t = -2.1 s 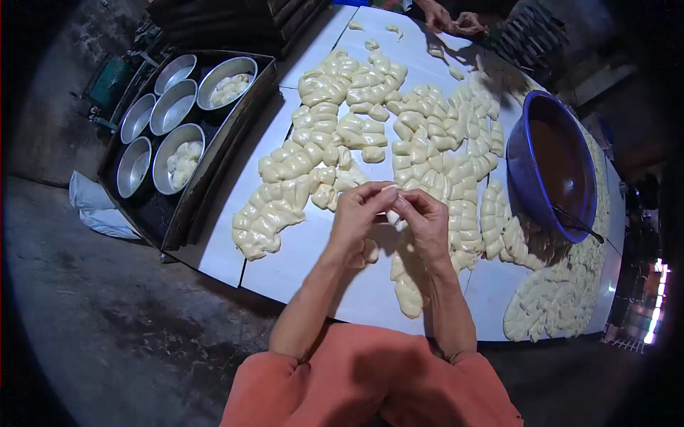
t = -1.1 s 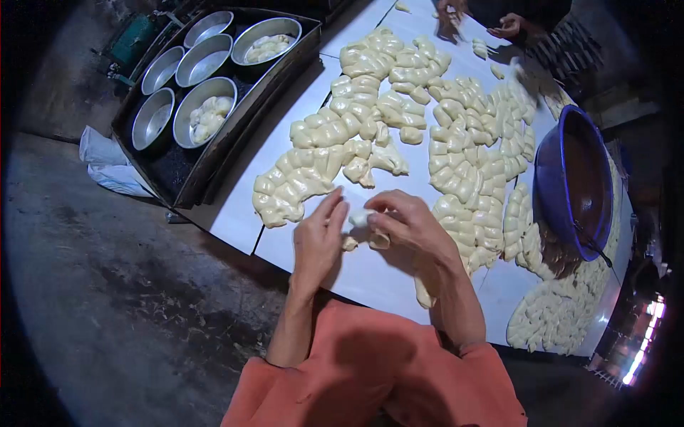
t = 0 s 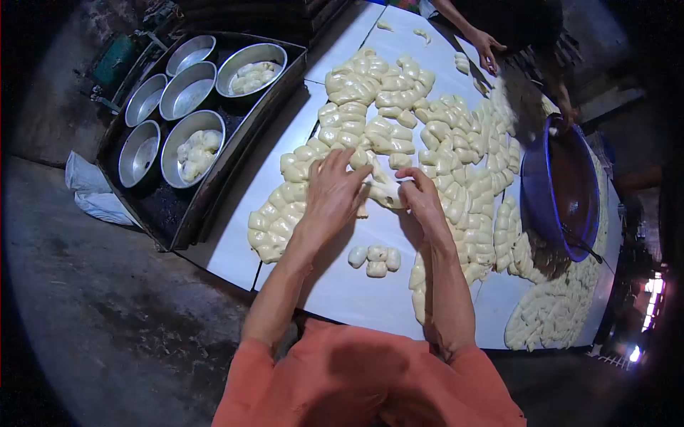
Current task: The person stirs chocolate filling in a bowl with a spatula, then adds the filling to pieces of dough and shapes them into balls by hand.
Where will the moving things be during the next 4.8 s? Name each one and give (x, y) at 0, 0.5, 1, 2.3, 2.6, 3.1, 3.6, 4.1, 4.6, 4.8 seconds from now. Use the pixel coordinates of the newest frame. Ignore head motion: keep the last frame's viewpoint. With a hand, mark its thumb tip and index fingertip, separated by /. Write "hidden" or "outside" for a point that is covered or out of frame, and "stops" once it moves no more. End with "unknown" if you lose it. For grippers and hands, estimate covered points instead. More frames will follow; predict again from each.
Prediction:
dough piece: (389, 193) (394, 202) (407, 210) (425, 207) (423, 204) (441, 204) (505, 222) (575, 212) (568, 208) (531, 213)
left hand: (362, 185)/(370, 167) (378, 155)/(376, 148) (388, 188)/(402, 169) (413, 220)/(423, 189) (403, 202)/(405, 198) (438, 213)/(431, 197) (513, 244)/(508, 194) (505, 244)/(502, 215) (508, 234)/(504, 223) (512, 206)/(514, 213)
right hand: (401, 184)/(397, 183) (401, 202)/(404, 203) (418, 195)/(411, 201) (416, 212)/(418, 206) (415, 210)/(417, 208) (446, 207)/(441, 195) (491, 229)/(499, 210) (584, 210)/(580, 206) (578, 197)/(572, 198) (549, 198)/(544, 195)

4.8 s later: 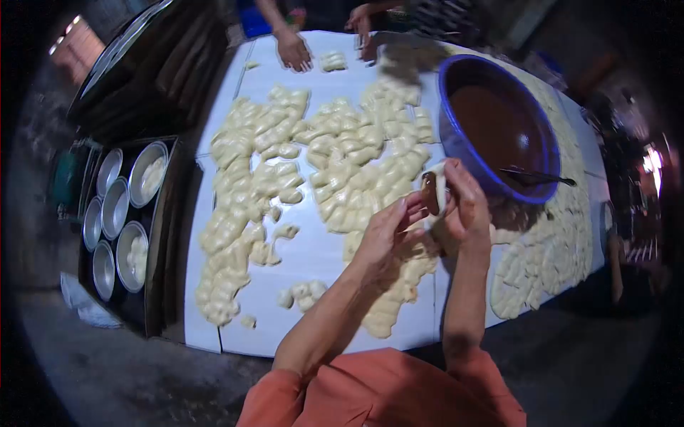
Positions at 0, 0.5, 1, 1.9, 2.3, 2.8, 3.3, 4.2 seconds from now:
dough piece: (434, 192) (302, 230) (285, 249) (287, 281) stops
dough piece: (285, 232) (285, 232) (285, 232) (285, 232) (277, 217) (305, 222) (288, 244) (334, 234)
left hand: (401, 197)/(418, 198) (294, 237)/(296, 228) (271, 246)/(278, 237) (267, 301)/(266, 293) (265, 306)/(259, 293) (239, 263)/(231, 249) (271, 261)/(265, 240) (327, 268)/(301, 218)
right hand: (449, 164)/(443, 163) (303, 250)/(301, 225) (283, 270)/(276, 248) (285, 281)/(284, 274) (270, 237)/(268, 223) (287, 229)/(291, 226) (281, 250)/(279, 242) (330, 239)/(331, 221)

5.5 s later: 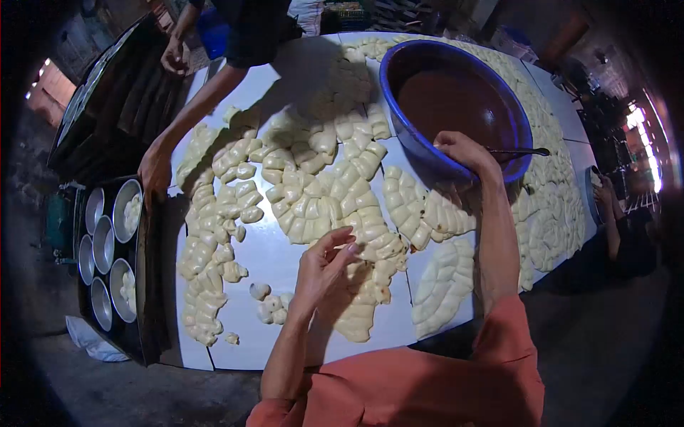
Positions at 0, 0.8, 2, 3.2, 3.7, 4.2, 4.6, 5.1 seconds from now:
dough piece: (440, 147) (270, 277) (255, 305) (268, 290) hidden hidden hidden hidden
cluster of dough balls: (275, 305) (275, 305) (275, 305) (274, 304) (159, 292) (141, 258) stops
left hand: (354, 245)/(350, 228) (254, 283)/(263, 276) (250, 308)/(254, 299) (279, 318)/(253, 286) (165, 310)/(150, 279) (135, 260)/(135, 255) (120, 273)/(114, 261) (162, 314)/(151, 294)
right hand: (434, 147)/(436, 150) (274, 290)/(270, 266) (249, 297)/(250, 288) (273, 298)/(274, 284) (155, 287)/(156, 277) (134, 240)/(138, 238) (165, 234)/(166, 221) (267, 336)/(262, 301)

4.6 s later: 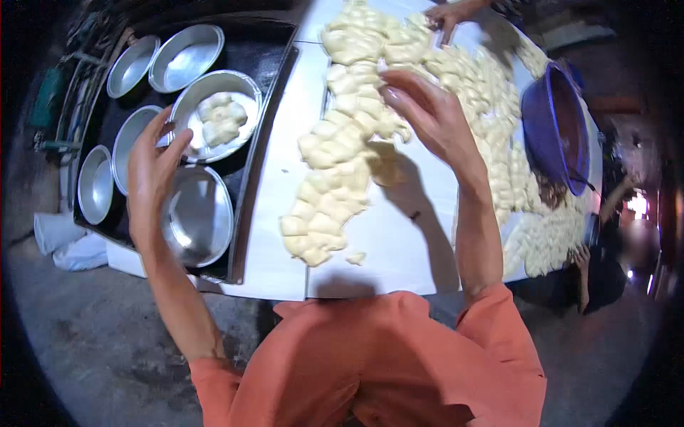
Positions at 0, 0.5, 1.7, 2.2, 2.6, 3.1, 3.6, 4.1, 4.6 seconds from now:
dough piece: (387, 171) (387, 171) (402, 177) (471, 199) (436, 189) (521, 200) (466, 208) (510, 202) (570, 186)
left hand: (190, 131)/(171, 111) (295, 217)/(273, 178) (398, 185)/(409, 157) (404, 181)/(407, 159) (408, 182)/(407, 170) (424, 202)/(419, 157) (482, 212)/(477, 204) (520, 211)/(501, 169) (550, 216)/(541, 179)
right hand: (392, 95)/(382, 78) (421, 258)/(421, 218) (416, 178)/(410, 173) (492, 197)/(483, 193) (442, 192)/(435, 192) (537, 210)/(534, 194) (484, 221)/(474, 201) (519, 209)/(521, 196) (587, 187)/(586, 180)

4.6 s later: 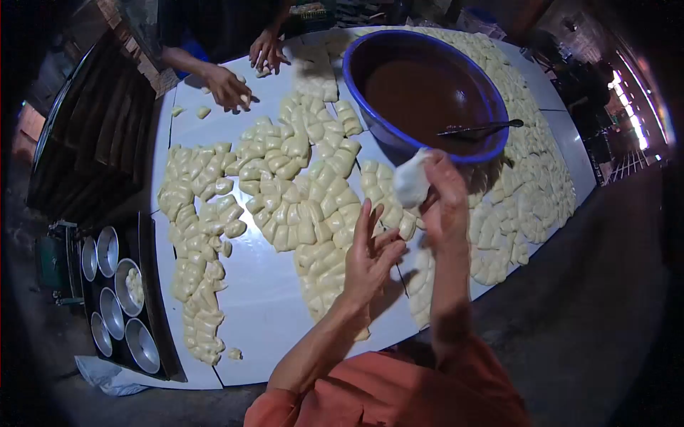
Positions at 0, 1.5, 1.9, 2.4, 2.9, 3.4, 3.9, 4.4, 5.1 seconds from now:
dough piece: (413, 179) (250, 271) (241, 293) (253, 299) (257, 312) stops
dough piece: (214, 273) (214, 273) (214, 273) (214, 273) (214, 273) (236, 276) (242, 278) (243, 303) (234, 312)
left hand: (399, 243)/(366, 204) (235, 283)/(235, 269) (216, 292)/(224, 284) (233, 307)/(237, 296) (205, 309)/(196, 300) (212, 299)/(194, 283) (228, 298)/(221, 280) (227, 324)/(232, 299) (219, 335)/(207, 317)
right hand: (429, 164)/(426, 152) (244, 289)/(240, 276) (234, 308)/(228, 297) (233, 295)/(237, 285) (227, 296)/(224, 281) (225, 277)/(228, 272) (220, 289)/(229, 285) (220, 314)/(222, 308) (217, 325)/(219, 315)

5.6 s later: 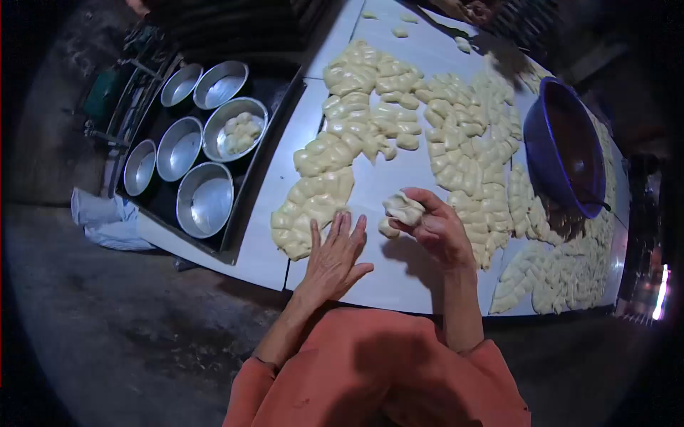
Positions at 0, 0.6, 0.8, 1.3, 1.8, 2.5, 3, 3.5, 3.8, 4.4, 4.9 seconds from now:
dough piece: (404, 208) (462, 213) (506, 199) (573, 174) (555, 173) (410, 177) (408, 189) (392, 212) stops
dough piece: (407, 142) (407, 142) (407, 142) (407, 142) (407, 142) (407, 142) (407, 142) (407, 142) (407, 142) (449, 206) (520, 215)
left hand: (371, 263)/(364, 221) (462, 221)/(447, 187) (524, 242)/(517, 196) (521, 219)/(519, 207) (536, 191)/(530, 188) (414, 173)/(408, 164) (403, 189)/(405, 178) (384, 197)/(380, 195) (387, 212)/(379, 200) (460, 197)/(451, 196) (554, 231)/(538, 183)
right hand: (425, 221)/(404, 194) (468, 214)/(467, 206) (517, 220)/(516, 205) (579, 165)/(575, 166) (573, 159)/(569, 156) (418, 182)/(415, 172) (417, 184)/(419, 172) (399, 219)/(397, 204) (411, 154)/(416, 140) (454, 209)/(449, 192) (545, 216)/(545, 205)

